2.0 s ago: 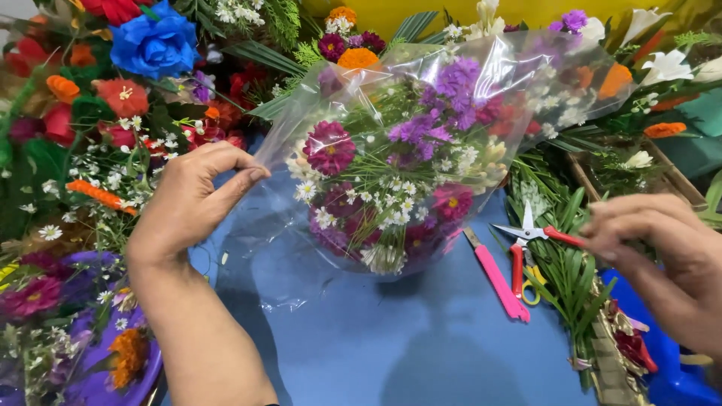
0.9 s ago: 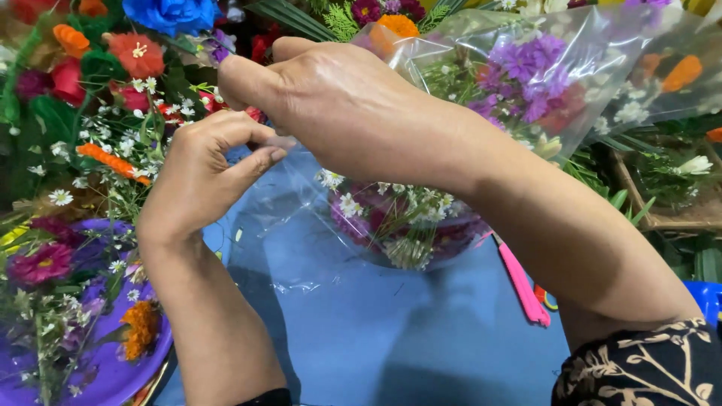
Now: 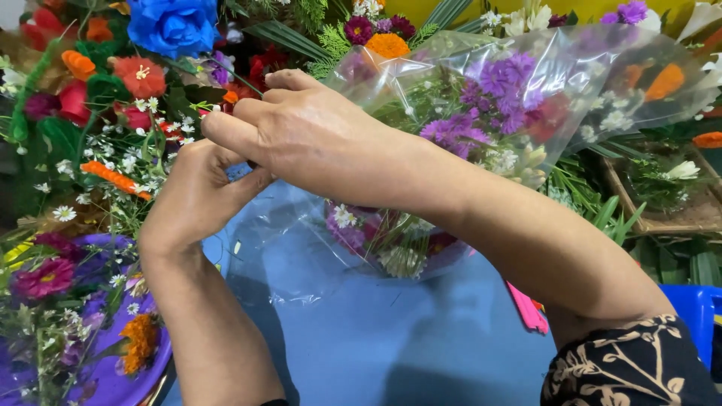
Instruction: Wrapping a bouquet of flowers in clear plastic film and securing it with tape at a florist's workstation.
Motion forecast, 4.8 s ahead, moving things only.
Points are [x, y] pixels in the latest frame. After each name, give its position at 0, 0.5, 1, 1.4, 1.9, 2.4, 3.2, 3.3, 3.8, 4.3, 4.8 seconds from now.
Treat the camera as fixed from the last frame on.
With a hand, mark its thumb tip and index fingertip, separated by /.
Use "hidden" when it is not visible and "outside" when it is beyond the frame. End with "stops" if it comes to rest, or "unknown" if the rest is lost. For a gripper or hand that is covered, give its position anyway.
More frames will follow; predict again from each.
clear plastic film: [438, 122] [441, 127] [441, 127] [441, 127] [444, 129] [442, 128] [436, 142] [437, 143] [435, 144] [459, 130] [447, 129]
left hand: [278, 167]/[277, 166] [270, 162]/[252, 183] [271, 158]/[257, 181] [276, 159]/[284, 156] [273, 163]/[275, 165] [273, 164]/[272, 164] [282, 166]/[284, 153] [286, 167]/[285, 155] [286, 184]/[287, 151] [295, 194]/[292, 155] [281, 187]/[290, 140]
right hand: [279, 127]/[242, 145] [279, 133]/[234, 146] [286, 132]/[222, 131] [291, 128]/[273, 142] [282, 127]/[281, 147] [279, 129]/[290, 153] [548, 195]/[551, 165] [583, 200]/[589, 175] [523, 172]/[525, 151] [315, 113]/[284, 112] [297, 140]/[274, 134]

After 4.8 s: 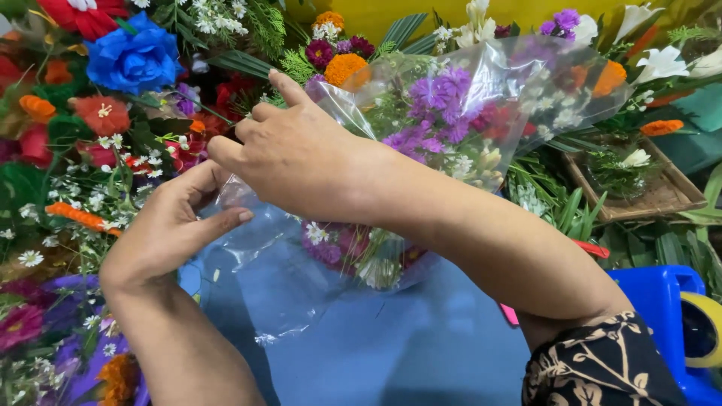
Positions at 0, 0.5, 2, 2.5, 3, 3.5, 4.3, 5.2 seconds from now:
clear plastic film: [406, 141] [403, 142] [404, 137] [406, 134] [400, 136] [401, 137] [384, 168] [382, 167]
left hand: [251, 211]/[257, 164] [234, 197]/[245, 183] [240, 179]/[249, 165] [230, 177]/[236, 161] [227, 171]/[251, 154] [224, 176]/[242, 163] [182, 166]/[183, 156] [168, 203]/[186, 116]
right hand: [262, 163]/[239, 159] [257, 160]/[260, 170] [256, 158]/[255, 164] [256, 160]/[210, 145] [239, 162]/[244, 169] [243, 150]/[245, 165] [277, 144]/[267, 99] [270, 105]/[256, 119]

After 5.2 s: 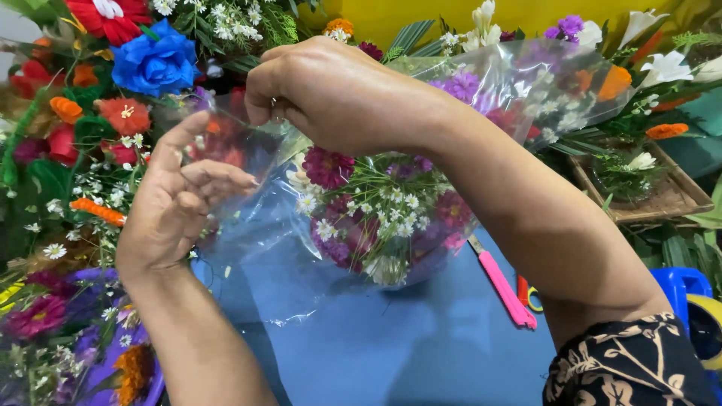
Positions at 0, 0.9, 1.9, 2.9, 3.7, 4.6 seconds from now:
left hand: [189, 195]/[204, 116] [212, 183]/[212, 142] [218, 165]/[228, 164] [201, 159]/[148, 101] [202, 160]/[194, 127] [196, 155]/[195, 151]
right hand: [285, 105]/[271, 118] [306, 105]/[282, 98] [284, 110]/[300, 111] [253, 152]/[255, 121] [263, 107]/[261, 107] [252, 95]/[274, 100]

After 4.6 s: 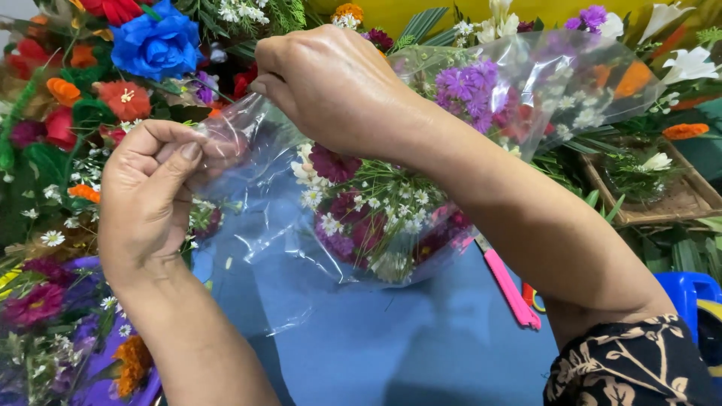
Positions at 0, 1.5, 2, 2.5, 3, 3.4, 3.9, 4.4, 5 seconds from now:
clear plastic film: [395, 171] [428, 112] [432, 114] [432, 117] [432, 113] [432, 113] [431, 116] [424, 121] [424, 119]
left hand: [198, 144]/[198, 140] [205, 155]/[202, 123] [204, 146]/[214, 145] [211, 154]/[224, 157] [217, 155]/[233, 157] [224, 157]/[221, 143] [228, 157]/[226, 151] [230, 157]/[246, 143] [253, 159]/[264, 153]
right hand: [258, 82]/[282, 87] [281, 105]/[266, 119] [256, 103]/[269, 106] [248, 114]/[235, 105] [297, 117]/[256, 133] [265, 125]/[259, 138] [280, 138]/[259, 135] [270, 121]/[268, 142] [260, 120]/[275, 136]

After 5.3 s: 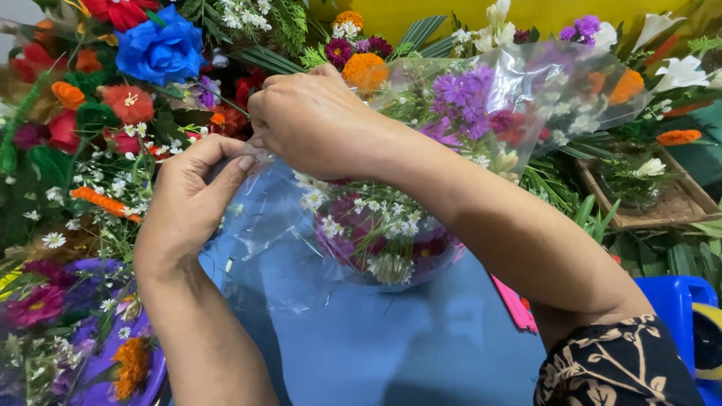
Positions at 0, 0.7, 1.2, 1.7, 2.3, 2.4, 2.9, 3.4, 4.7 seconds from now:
clear plastic film: [423, 124] [424, 128] [423, 127] [422, 129] [420, 132] [418, 134] [419, 134] [420, 133] [410, 159]
left hand: [251, 159]/[260, 155] [251, 162]/[242, 147] [242, 154]/[236, 145] [235, 154]/[232, 140] [252, 171]/[255, 147] [255, 171]/[256, 150] [257, 164]/[258, 166] [257, 164]/[264, 164] [251, 160]/[256, 160]
right hand: [262, 127]/[278, 143] [292, 125]/[267, 136] [275, 121]/[258, 130] [265, 135]/[260, 144] [267, 142]/[269, 152] [267, 144]/[269, 151] [275, 138]/[270, 149] [279, 138]/[272, 151] unknown

